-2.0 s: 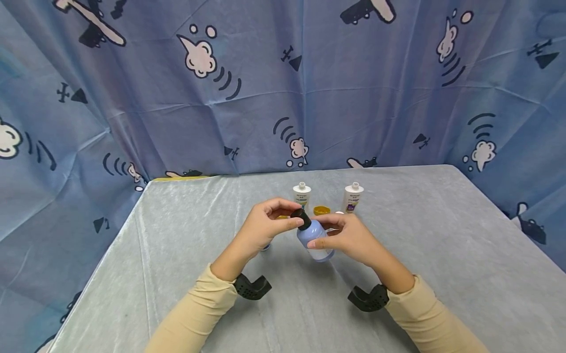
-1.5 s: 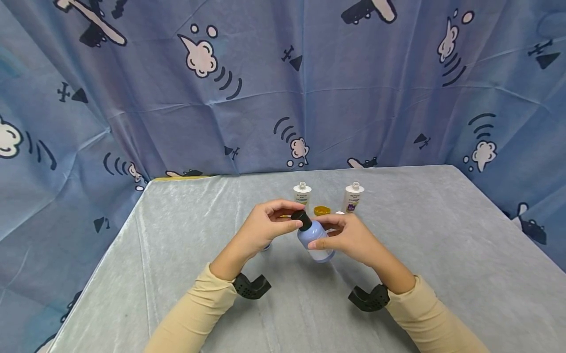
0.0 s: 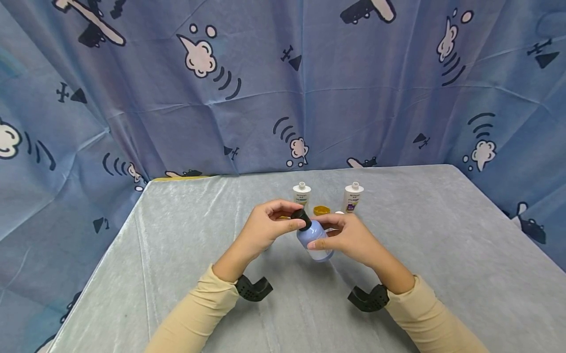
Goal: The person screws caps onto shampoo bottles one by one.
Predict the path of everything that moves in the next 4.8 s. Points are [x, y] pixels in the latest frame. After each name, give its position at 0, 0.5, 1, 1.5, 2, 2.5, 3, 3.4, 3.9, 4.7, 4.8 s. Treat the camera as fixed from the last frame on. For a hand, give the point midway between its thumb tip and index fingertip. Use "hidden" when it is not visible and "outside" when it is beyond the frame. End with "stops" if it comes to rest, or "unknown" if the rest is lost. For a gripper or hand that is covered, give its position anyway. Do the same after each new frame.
light blue bottle: [315, 240] [315, 242] [308, 234] [286, 208] [270, 193] [250, 188] [244, 197] [243, 203] [243, 204] [245, 210] [245, 210]
black bottle cap: [301, 220] [302, 221] [297, 212] [278, 184] [263, 172] [244, 170] [239, 180] [238, 186] stops
left hand: [313, 217] [314, 217] [309, 207] [291, 181] [275, 168] [259, 166] [254, 176] [253, 182] [254, 186] [281, 196] [282, 198]
right hand: [318, 232] [319, 234] [312, 226] [290, 200] [286, 192] [296, 193] [309, 192] [316, 191] [320, 190] stops

